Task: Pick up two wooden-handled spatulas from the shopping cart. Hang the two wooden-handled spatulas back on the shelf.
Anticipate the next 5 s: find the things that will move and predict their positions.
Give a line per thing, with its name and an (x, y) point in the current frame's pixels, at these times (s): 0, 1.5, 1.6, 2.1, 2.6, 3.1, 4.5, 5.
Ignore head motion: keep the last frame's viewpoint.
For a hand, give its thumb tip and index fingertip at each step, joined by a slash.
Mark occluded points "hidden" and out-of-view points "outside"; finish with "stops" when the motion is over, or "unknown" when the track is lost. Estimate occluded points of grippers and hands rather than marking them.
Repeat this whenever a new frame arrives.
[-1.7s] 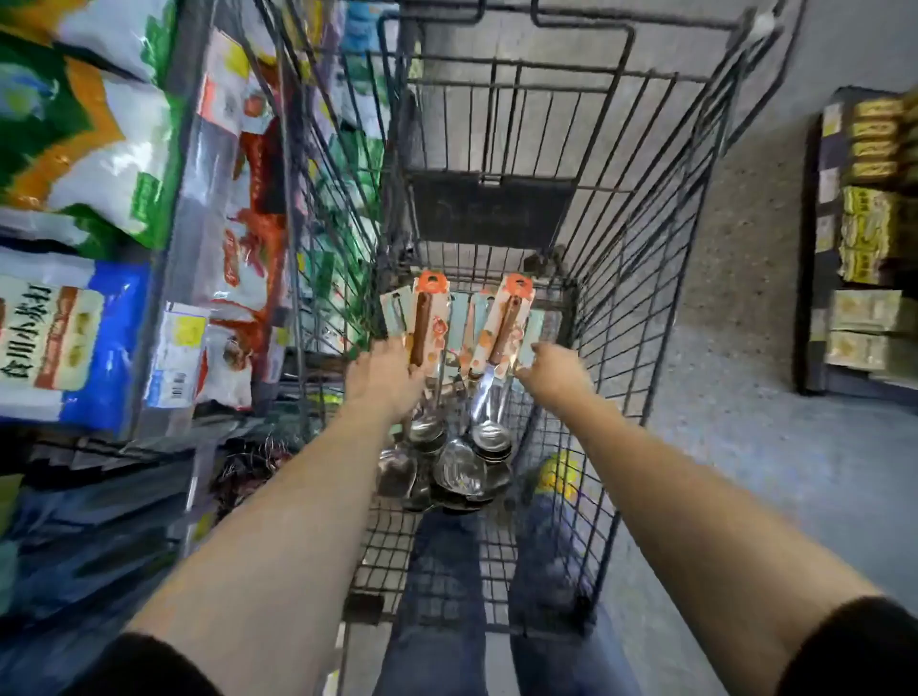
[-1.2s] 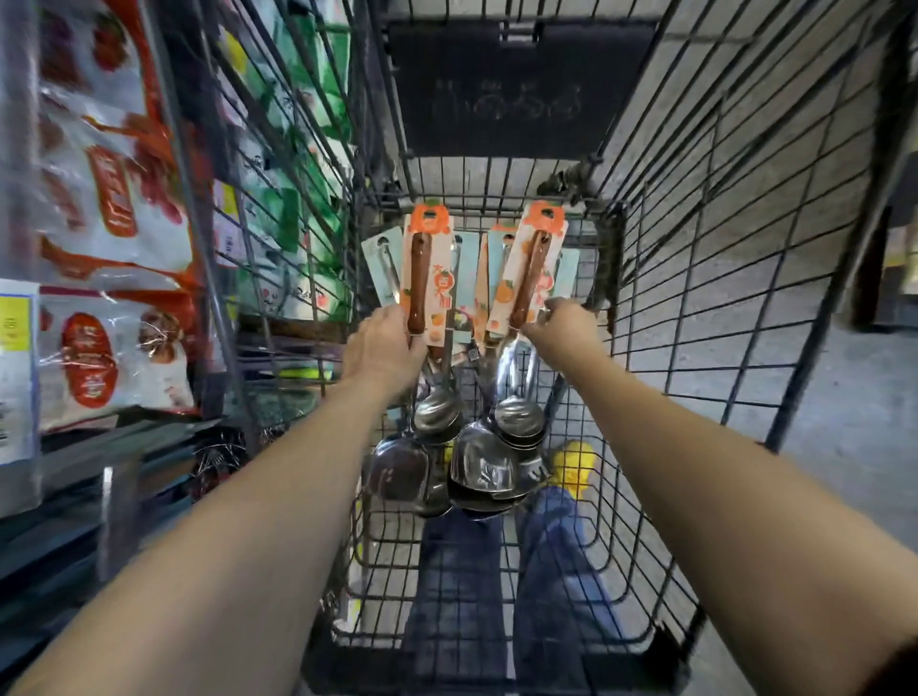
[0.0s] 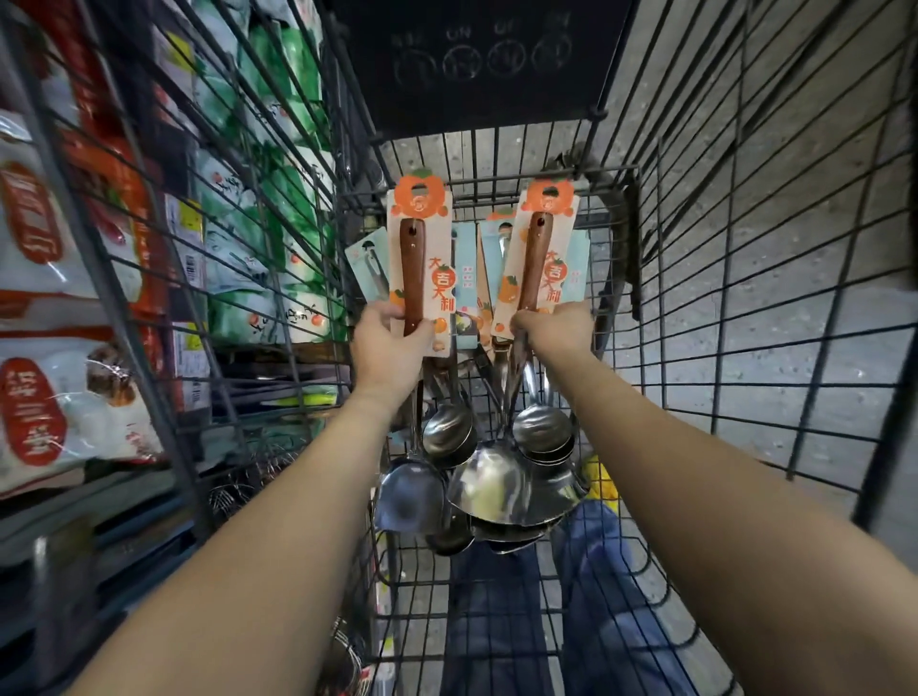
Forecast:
wooden-handled steel spatula on orange card: (518, 352) (833, 108) hidden hidden hidden hidden hidden hidden
left hand: (433, 324)/(408, 317) (245, 51)/outside unknown
right hand: (508, 325)/(531, 319) outside unknown

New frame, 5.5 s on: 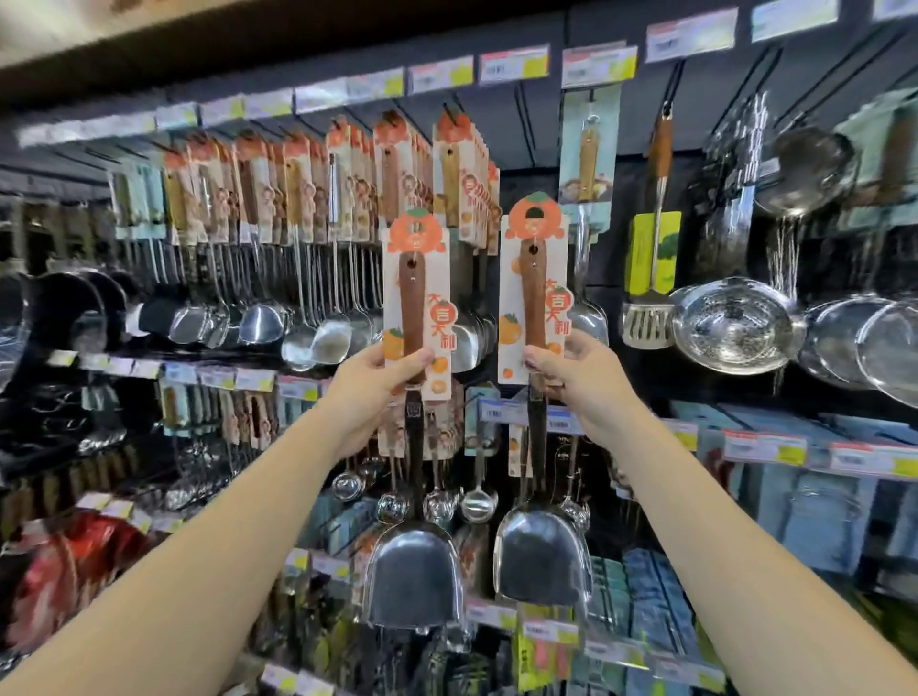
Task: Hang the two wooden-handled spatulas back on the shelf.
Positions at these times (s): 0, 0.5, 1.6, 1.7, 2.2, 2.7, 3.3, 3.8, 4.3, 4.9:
wooden-handled steel spatula on orange card: (413, 413) (406, 353) (423, 294) (426, 288) (433, 288) (432, 287) (443, 291) (458, 294) (487, 286) (498, 261)
wooden-handled steel spatula on orange card: (536, 397) (507, 347) (492, 278) (496, 275) (503, 252) (512, 257) (518, 260) (519, 257) (501, 257) hidden
left hand: (433, 355)/(435, 354) (419, 302)/(426, 300) (435, 246)/(441, 244) (438, 242)/(444, 239) (444, 243)/(450, 239) (442, 242)/(450, 240) (453, 248)/(463, 246) (472, 250)/(475, 249) (503, 235)/(503, 230) (501, 231)/(499, 212)
right hand: (524, 352)/(527, 338) (497, 300)/(506, 290) (486, 222)/(494, 212) (489, 214)/(497, 206) (498, 196)/(503, 188) (505, 202)/(510, 199) (509, 221)/(516, 217) (518, 230)/(521, 239) (497, 221)/(499, 214) (504, 184)/(533, 154)

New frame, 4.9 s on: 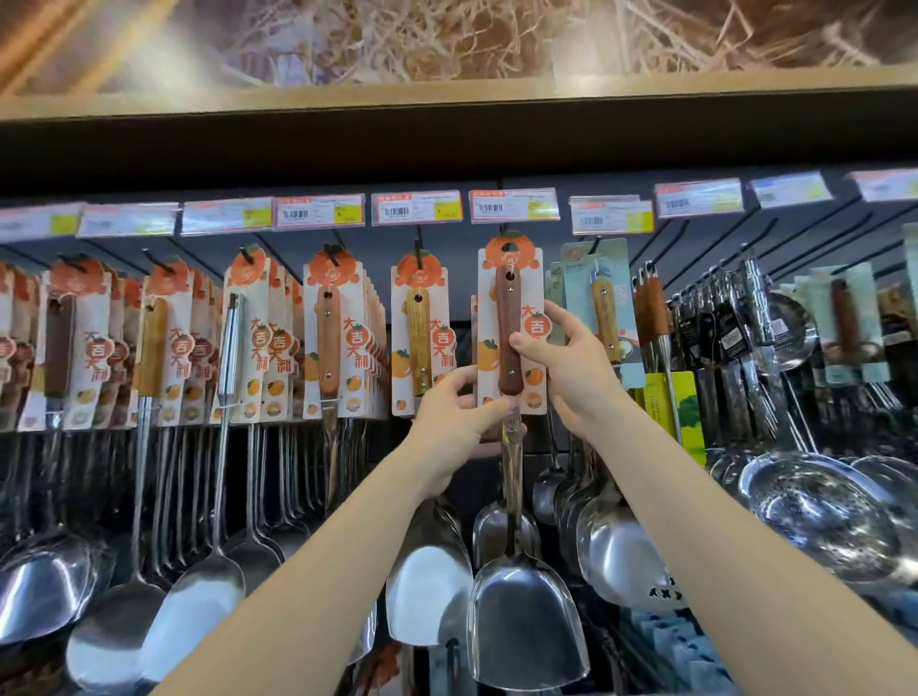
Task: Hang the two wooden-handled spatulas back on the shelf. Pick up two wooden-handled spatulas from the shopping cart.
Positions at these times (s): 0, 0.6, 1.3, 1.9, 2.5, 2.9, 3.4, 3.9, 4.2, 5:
wooden-handled steel spatula on orange card: (512, 445) (513, 438) (504, 429) (504, 429) (497, 424) (497, 424) hidden hidden hidden hidden
left hand: (518, 401)/(504, 374) (515, 385)/(501, 362) (504, 397)/(503, 380) (507, 403)/(493, 396) (519, 465)/(509, 427) (668, 524)/(670, 484) outside unknown
right hand: (513, 337)/(537, 302) (506, 336)/(523, 312) (497, 366)/(520, 339) (502, 383)/(517, 356) (549, 448)/(534, 420) (687, 552)/(660, 522) outside unknown

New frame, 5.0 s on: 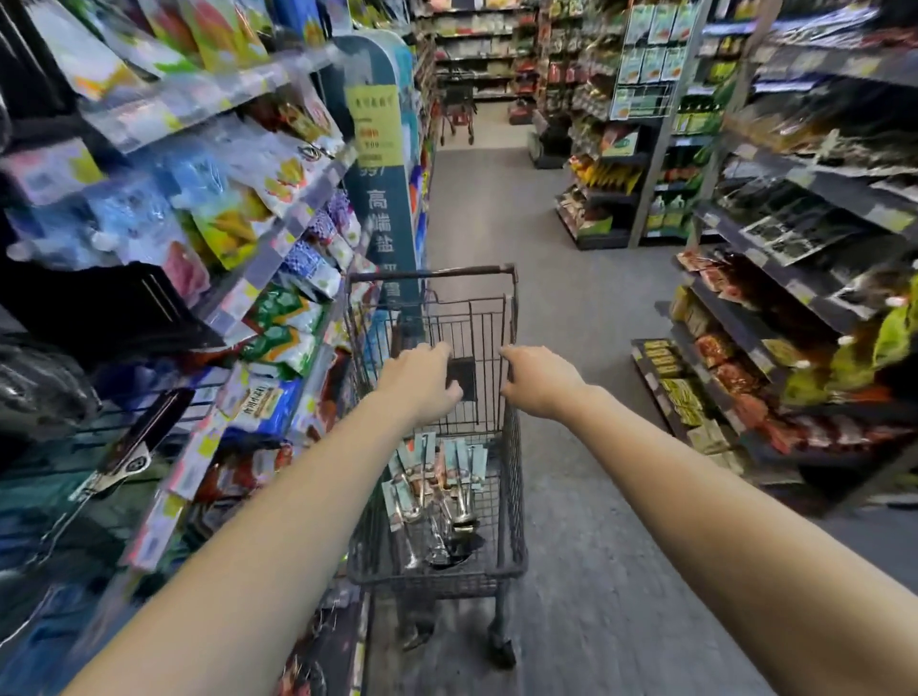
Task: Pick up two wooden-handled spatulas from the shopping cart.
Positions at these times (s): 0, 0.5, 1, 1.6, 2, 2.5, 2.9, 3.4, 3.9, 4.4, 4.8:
wooden-handled steel spatula on orange card: hidden hidden hidden (426, 500) (426, 500) (426, 500) (426, 500) (443, 471) (427, 460) (414, 474) (419, 478)
steel ladle on teal card: hidden (423, 490) (423, 490) (423, 490) (423, 490) (423, 481) (418, 475) (413, 450) (402, 430) stops
left hand: (460, 382)/(446, 358) (454, 367)/(442, 358) (424, 399)/(414, 395) (401, 456)/(395, 455) (415, 476)/(406, 475) (419, 487)/(415, 485) (420, 490)/(418, 490) (438, 467)/(433, 467) (424, 461)/(425, 458) (414, 475)/(414, 472) (418, 478)/(420, 478)
right hand: (505, 385)/(500, 364) (496, 370)/(488, 359) (470, 412)/(466, 411) (456, 456)/(452, 458) (448, 479)/(447, 478) (437, 487)/(435, 481) (426, 487)/(430, 483) (440, 462)/(445, 455) (435, 451)/(436, 444) (445, 492)/(446, 491) (445, 498)/(452, 494)

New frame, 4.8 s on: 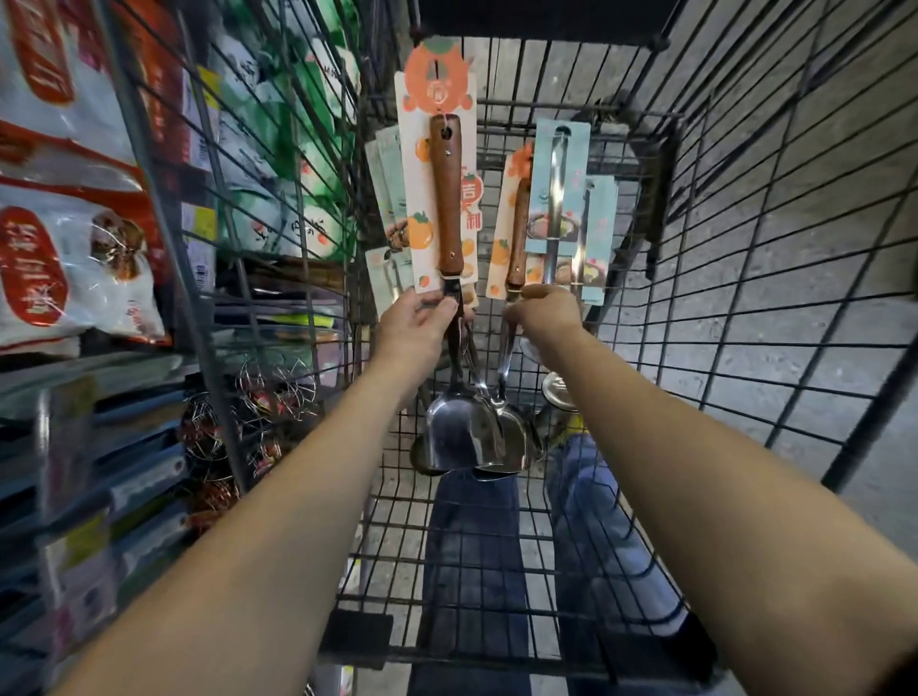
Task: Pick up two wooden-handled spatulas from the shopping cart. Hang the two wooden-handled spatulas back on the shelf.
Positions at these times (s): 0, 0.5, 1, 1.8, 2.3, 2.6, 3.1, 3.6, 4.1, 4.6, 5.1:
wooden-handled steel spatula on orange card: (453, 287) (449, 295) (450, 320) hidden hidden hidden hidden hidden hidden hidden hidden
wooden-handled steel spatula on orange card: (511, 311) (498, 316) (529, 304) hidden hidden hidden hidden hidden hidden hidden hidden
left hand: (452, 300)/(455, 295) (447, 313)/(449, 310) (456, 339)/(450, 320) unknown
right hand: (505, 316)/(519, 299) (493, 321)/(521, 298) (534, 313)/(525, 310) unknown

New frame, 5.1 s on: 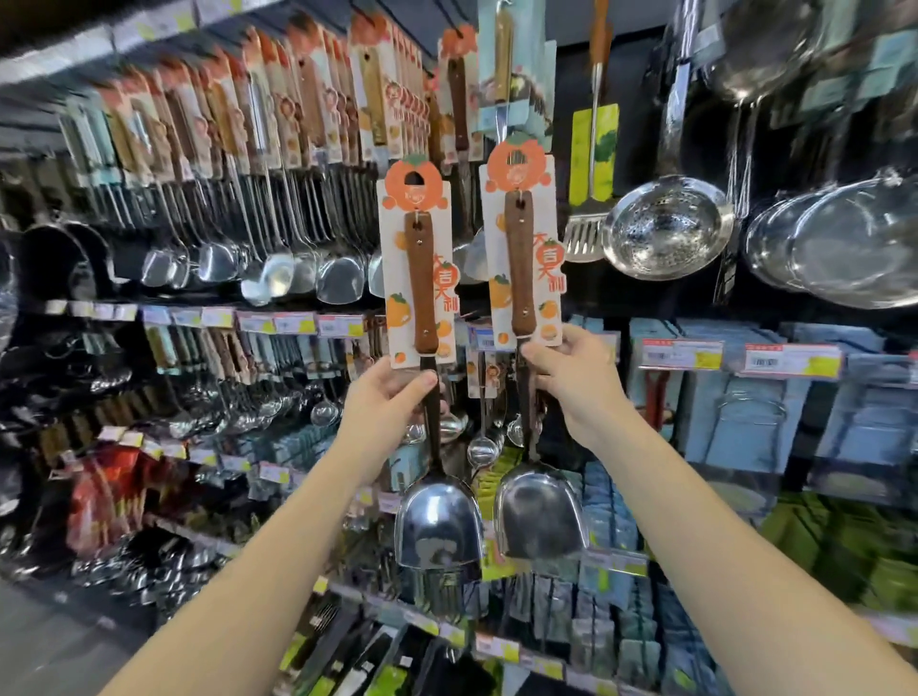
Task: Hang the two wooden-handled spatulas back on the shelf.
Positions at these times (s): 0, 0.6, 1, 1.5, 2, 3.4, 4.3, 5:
wooden-handled steel spatula on orange card: (429, 366) (323, 330) (318, 314) (348, 267) (357, 234) (359, 196) (378, 198) (417, 194)
wooden-handled steel spatula on orange card: (525, 349) (421, 324) (408, 302) (422, 253) (426, 221) (440, 158) (459, 173) (417, 163)
left hand: (429, 376)/(429, 358) (321, 339)/(327, 325) (319, 321)/(322, 306) (349, 269)/(351, 258) (356, 237)/(362, 228) (357, 189)/(362, 180) (375, 191)/(380, 180) (413, 179)/(419, 172)
right hand: (524, 348)/(518, 334) (417, 320)/(415, 309) (404, 298)/(403, 287) (420, 246)/(422, 232) (423, 213)/(429, 193) (435, 136)/(458, 96) (455, 163)/(463, 137) (402, 148)/(414, 130)

